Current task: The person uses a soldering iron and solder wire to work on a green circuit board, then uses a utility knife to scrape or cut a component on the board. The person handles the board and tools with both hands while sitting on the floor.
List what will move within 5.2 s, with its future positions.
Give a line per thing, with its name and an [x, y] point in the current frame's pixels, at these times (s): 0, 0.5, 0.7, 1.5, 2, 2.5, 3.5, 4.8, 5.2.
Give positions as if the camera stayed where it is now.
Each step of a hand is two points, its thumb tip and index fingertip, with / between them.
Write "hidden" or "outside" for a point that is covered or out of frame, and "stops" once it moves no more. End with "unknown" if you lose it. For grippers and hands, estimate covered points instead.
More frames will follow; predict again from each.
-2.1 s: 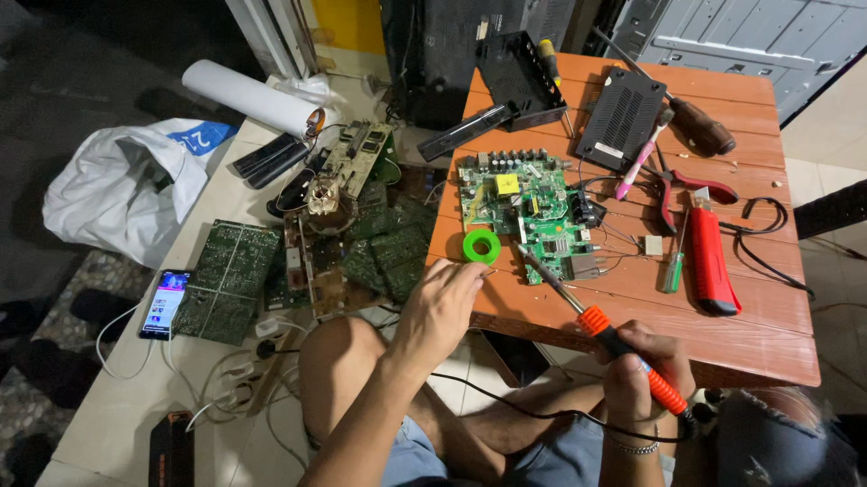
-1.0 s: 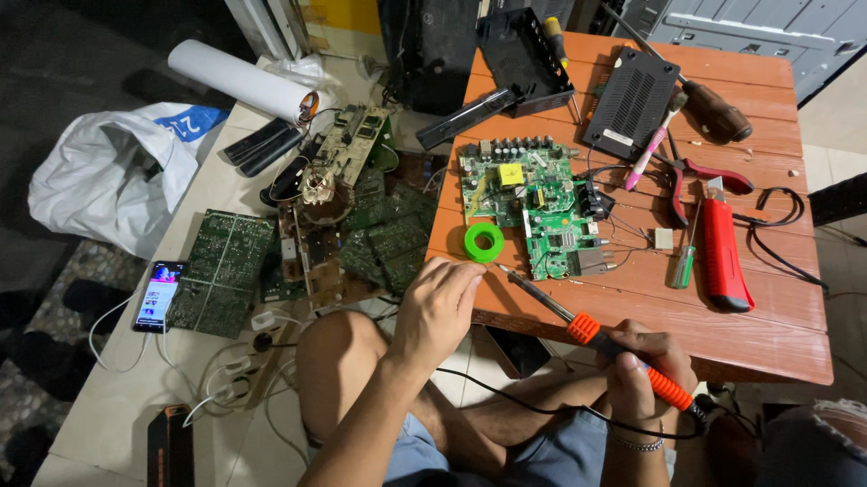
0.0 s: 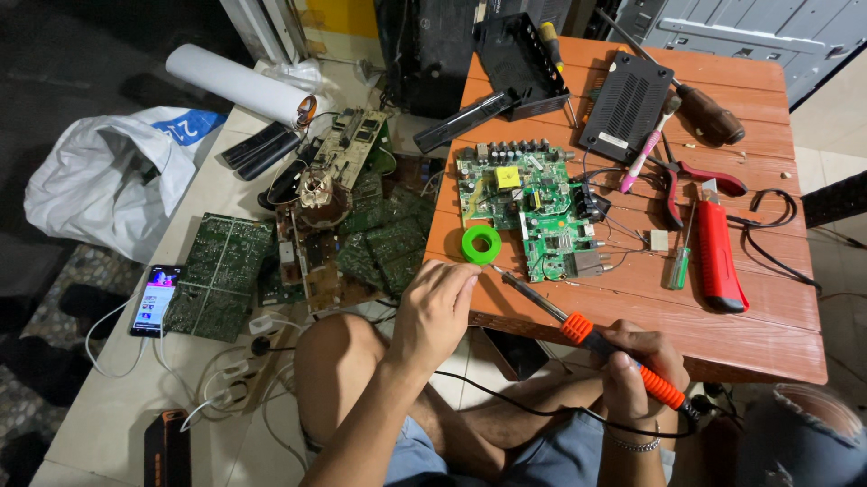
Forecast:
orange soldering iron: [578, 329] [577, 328] [576, 326] [574, 325] [632, 349] [662, 368] [643, 363] [616, 314] [598, 319]
green solder wire spool: [481, 243] [481, 243] [481, 243] [481, 243] [481, 243] [481, 243] [482, 243] [558, 326] [557, 324]
left hand: [472, 279]/[476, 269] [471, 280]/[476, 268] [470, 277]/[474, 267] [470, 276]/[474, 267] [481, 284]/[483, 270] [527, 281]/[527, 275] [464, 230]/[463, 228] [544, 305]/[542, 300] [540, 304]/[536, 300]
right hand: [622, 356]/[612, 340] [620, 356]/[609, 338] [618, 354]/[609, 338] [616, 353]/[606, 336] [680, 386]/[667, 368] [713, 414]/[699, 391] [677, 420]/[672, 382] [576, 346]/[601, 343] [565, 351]/[588, 348]

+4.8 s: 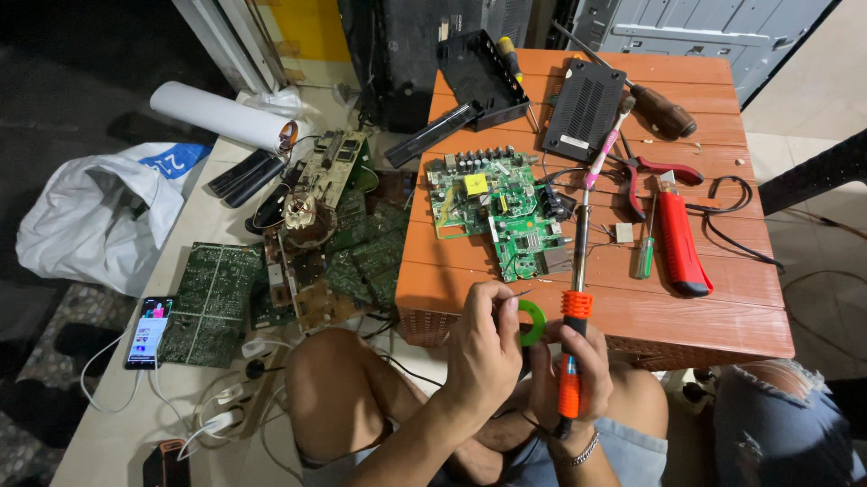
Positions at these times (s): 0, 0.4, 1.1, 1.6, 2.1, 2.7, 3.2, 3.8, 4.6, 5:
orange soldering iron: [577, 306] [562, 312] [606, 295] [609, 288] [573, 276] [560, 269] [556, 269] stops
green solder wire spool: [528, 322] [528, 321] [532, 317] [486, 229] [518, 164] [517, 170] stops
left hand: [510, 303]/[508, 298] [506, 302]/[504, 298] [517, 318]/[519, 317] [498, 242]/[487, 215] [521, 180]/[515, 182] [521, 187]/[514, 188] [523, 188]/[519, 191] stops
right hand: [544, 340]/[565, 334] [534, 346]/[553, 341] [576, 329]/[594, 329] [584, 341]/[598, 318] [582, 316]/[580, 292] [566, 305]/[562, 283] [558, 306]/[558, 283] [554, 308]/[551, 284] stops

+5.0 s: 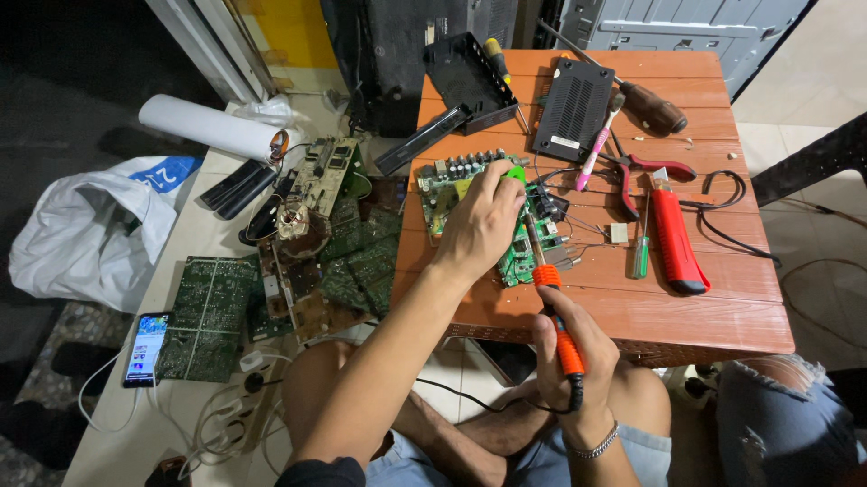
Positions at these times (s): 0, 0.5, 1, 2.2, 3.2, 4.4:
orange soldering iron: [547, 279] [549, 277] [565, 285] [583, 229] [578, 282] [563, 278]
green solder wire spool: [515, 176] [515, 176] [470, 182] [424, 255] stops
green circuit board with yellow transformer: [515, 234] [515, 234] [515, 234] [502, 210] [494, 195] [494, 195]
left hand: [521, 197]/[516, 195] [522, 196]/[517, 194] [486, 200]/[478, 193] [507, 240]/[511, 229] [514, 217]/[501, 225] [519, 219]/[506, 226]
right hand: [546, 318]/[544, 292] [549, 317]/[551, 289] [575, 328]/[570, 297] [556, 273]/[570, 233] [593, 324]/[595, 296] [575, 313]/[576, 288]

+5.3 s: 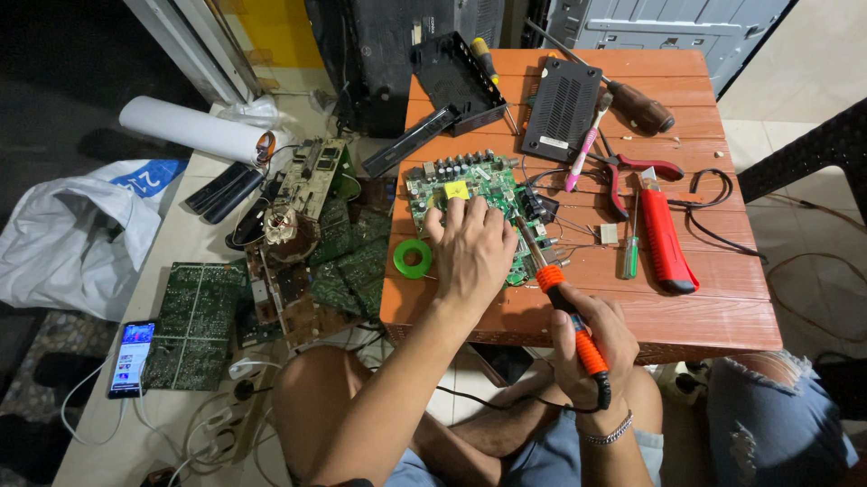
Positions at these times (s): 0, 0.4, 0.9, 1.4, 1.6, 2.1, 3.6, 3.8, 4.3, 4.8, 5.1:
orange soldering iron: [550, 279] [550, 279] [555, 280] [561, 280] [566, 280] [555, 278] [595, 276] [601, 274] [606, 275] stops
left hand: [508, 221]/[495, 228] [509, 219]/[496, 227] [509, 220]/[496, 227] [510, 222]/[496, 224] [508, 220]/[495, 228] [508, 220]/[495, 228] [507, 220]/[494, 226] [505, 220]/[494, 228] [508, 221]/[495, 229] [508, 222]/[495, 229] [529, 227]/[513, 232]
right hand: [563, 314]/[564, 290] [564, 314]/[567, 289] [571, 315]/[572, 289] [581, 318]/[582, 290] [586, 317]/[587, 291] [572, 314]/[573, 288] [600, 323]/[615, 294] [600, 325]/[617, 292] [599, 322]/[620, 294] [596, 326]/[618, 294] [593, 321]/[611, 295]

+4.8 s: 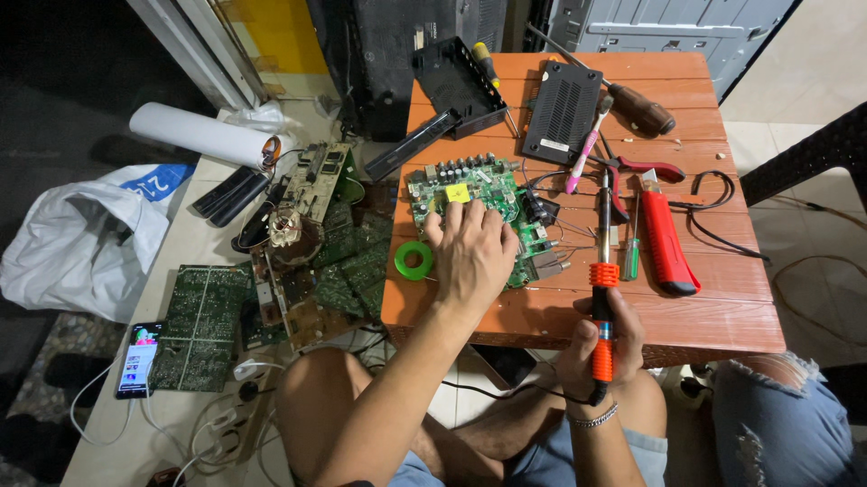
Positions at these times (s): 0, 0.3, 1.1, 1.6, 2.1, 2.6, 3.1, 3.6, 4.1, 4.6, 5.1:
orange soldering iron: [604, 275] [608, 275] [277, 246] [345, 278] stops
red utility knife: [664, 237] [664, 237] [664, 237] [664, 237] [656, 228] [742, 240] [582, 226] [581, 222] [607, 212] [578, 230] [577, 222]
left hand: [506, 223]/[493, 230] [526, 228]/[511, 233] [273, 274]/[284, 285] [338, 302]/[336, 303] [404, 286]/[405, 279] [515, 236]/[515, 232] [524, 205]/[528, 201] [520, 201]/[529, 196] [524, 208]/[522, 199] [517, 201]/[526, 197] [516, 199]/[528, 201]
right hand: [593, 326]/[616, 294] [590, 321]/[609, 295] [478, 371]/[478, 335] [609, 356]/[609, 332] [652, 267]/[668, 235] [730, 286]/[756, 242] [599, 259]/[598, 222] [606, 250]/[593, 215] [626, 243]/[623, 199] [603, 257]/[592, 225] [603, 249]/[590, 214]

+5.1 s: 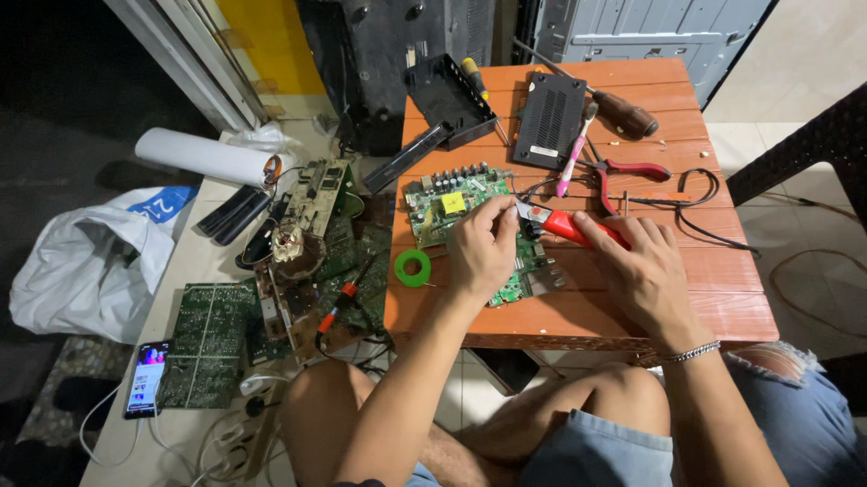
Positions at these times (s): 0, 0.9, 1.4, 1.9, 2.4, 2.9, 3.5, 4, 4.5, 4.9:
red utility knife: [569, 227] [571, 234] [590, 223] [572, 237] [606, 208] [570, 235] [572, 236] [588, 226] [585, 222] [613, 209]
left hand: [507, 207]/[519, 208] [515, 217]/[518, 213] [519, 217]/[520, 215] [516, 221]/[520, 216] [519, 219]/[524, 215] [515, 217]/[519, 212] [516, 217]/[521, 217] [519, 219]/[523, 218] [523, 221]/[527, 219] [533, 226]/[535, 221]
right hand: [594, 252]/[580, 218] [606, 260]/[582, 223] [605, 250]/[602, 212] [604, 263]/[583, 226] [627, 235]/[620, 198] [605, 260]/[584, 224] [613, 262]/[586, 226] [621, 251]/[602, 216] [633, 252]/[601, 212] [621, 232]/[628, 204]

